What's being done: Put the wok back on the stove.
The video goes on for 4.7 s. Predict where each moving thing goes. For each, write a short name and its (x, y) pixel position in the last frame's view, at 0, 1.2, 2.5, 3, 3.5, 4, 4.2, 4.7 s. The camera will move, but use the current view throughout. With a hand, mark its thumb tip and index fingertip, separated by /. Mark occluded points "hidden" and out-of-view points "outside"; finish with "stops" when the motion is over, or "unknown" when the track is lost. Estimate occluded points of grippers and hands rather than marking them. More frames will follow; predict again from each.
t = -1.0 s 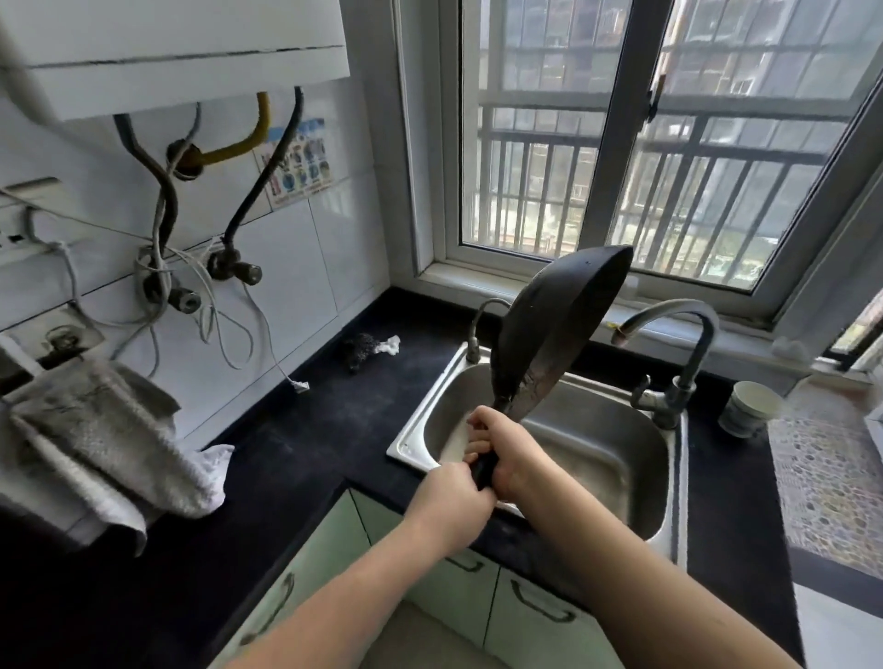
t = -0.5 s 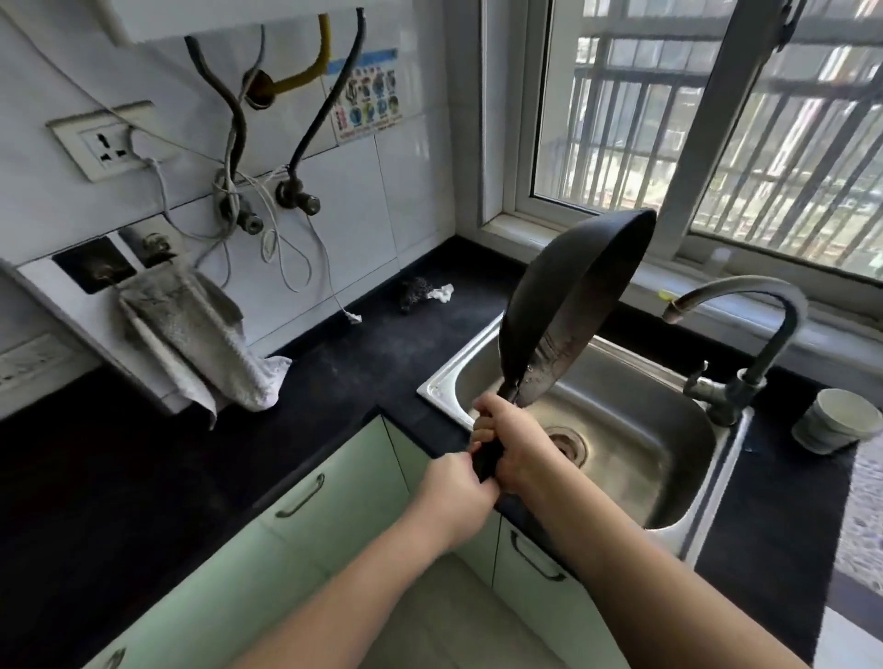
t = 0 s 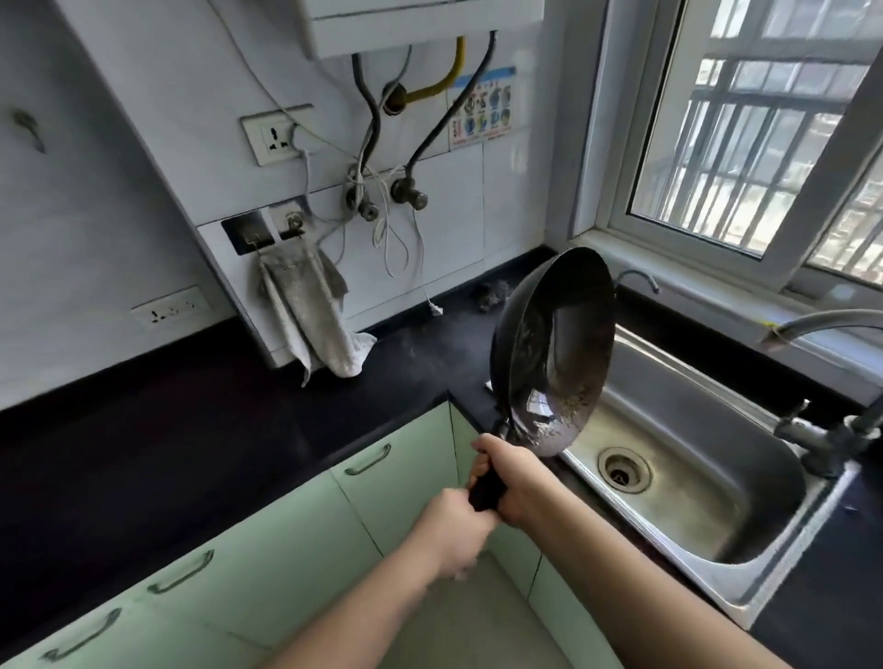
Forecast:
dark metal wok: (553, 355) outside hidden hidden hidden hidden hidden hidden
left hand: (493, 521)/(484, 525) outside unknown
right hand: (469, 448)/(483, 451) outside unknown

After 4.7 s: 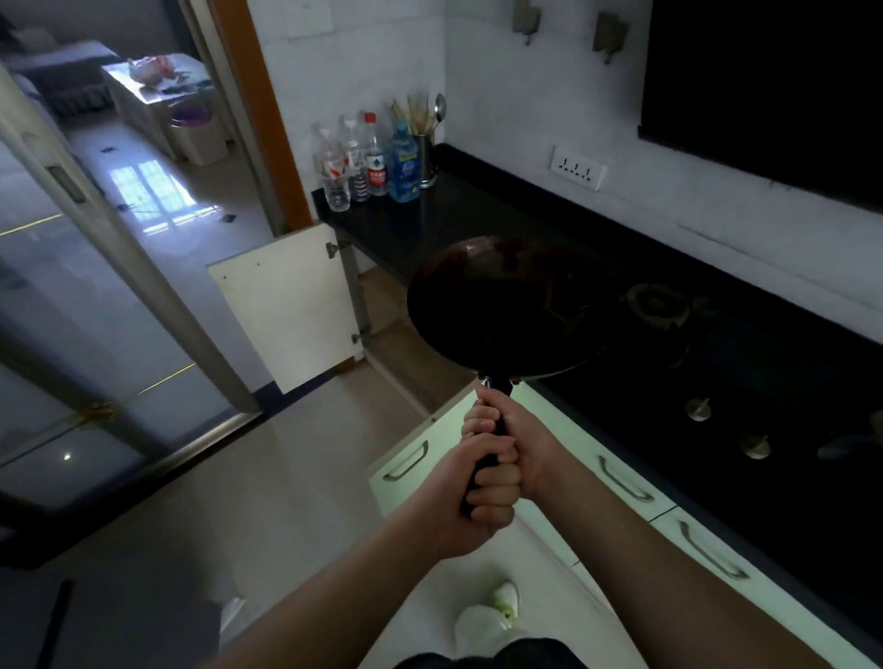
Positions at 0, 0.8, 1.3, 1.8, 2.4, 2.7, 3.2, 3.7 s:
dark metal wok: (509, 310) (553, 223) (545, 212) (545, 212) (539, 208) (536, 213) (536, 218) (537, 220)
left hand: (514, 444)/(502, 463) (552, 300)/(543, 302) (530, 272)/(518, 275) (529, 269)/(522, 270) (513, 270)/(507, 271) (496, 275)/(493, 281) (467, 265)/(457, 266) (459, 263)/(448, 252)
right hand: (471, 387)/(493, 414) (522, 276)/(535, 289) (513, 252)/(520, 261) (513, 253)/(520, 260) (502, 251)/(503, 257) (484, 259)/(480, 267) (498, 272)/(491, 280) (528, 296)/(521, 301)

